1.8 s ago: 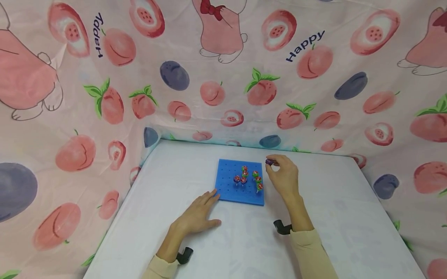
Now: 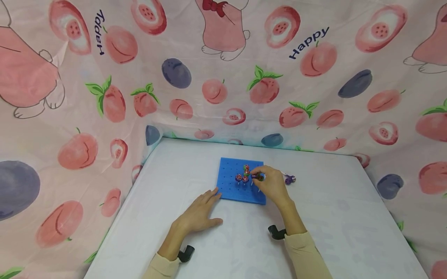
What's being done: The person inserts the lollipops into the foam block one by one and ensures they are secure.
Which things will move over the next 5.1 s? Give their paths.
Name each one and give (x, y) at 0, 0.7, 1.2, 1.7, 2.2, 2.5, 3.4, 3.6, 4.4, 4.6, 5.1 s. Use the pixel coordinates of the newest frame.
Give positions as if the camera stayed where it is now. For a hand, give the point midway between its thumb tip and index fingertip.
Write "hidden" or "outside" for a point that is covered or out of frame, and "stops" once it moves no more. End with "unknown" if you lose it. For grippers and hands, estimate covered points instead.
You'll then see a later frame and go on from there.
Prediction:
purple-wrapped lollipop: (288, 181) (288, 181) (288, 181) (288, 181) hidden hidden (290, 182) (291, 183) (291, 179) (290, 176) (282, 170)
right hand: (253, 177) (253, 179) (253, 179) (252, 179) (265, 170) (278, 173) (290, 181) (290, 182) (290, 179) (290, 175) (281, 170)

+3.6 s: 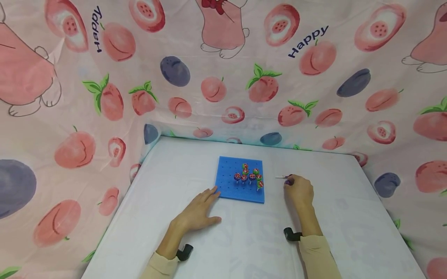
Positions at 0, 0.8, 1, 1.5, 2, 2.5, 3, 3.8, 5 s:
purple-wrapped lollipop: (290, 181) (290, 178) (289, 175) (281, 169) (273, 169) (260, 172) (251, 174) (243, 177) (239, 179)
right hand: (288, 181) (289, 178) (288, 174) (280, 169) (273, 169) (259, 172) (251, 175) (243, 177) (238, 180)

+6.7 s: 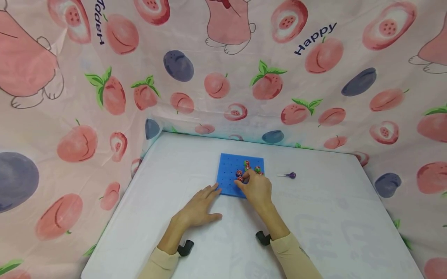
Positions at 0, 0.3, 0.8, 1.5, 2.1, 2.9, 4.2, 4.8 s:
purple-wrapped lollipop: (292, 175) (292, 175) (292, 175) hidden hidden (293, 173) (289, 160) (280, 161)
right hand: (241, 180) (242, 178) (250, 172) (280, 165) (292, 168) (291, 172) (287, 157) (278, 159)

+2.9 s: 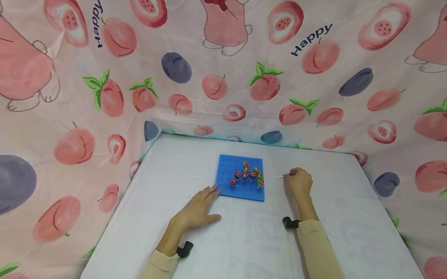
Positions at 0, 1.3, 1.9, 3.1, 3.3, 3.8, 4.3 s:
purple-wrapped lollipop: (291, 174) (287, 160) (278, 161) (249, 173) (248, 175) (246, 179) (246, 179)
right hand: (290, 173) (285, 158) (276, 159) (249, 173) (246, 175) (245, 180) (245, 180)

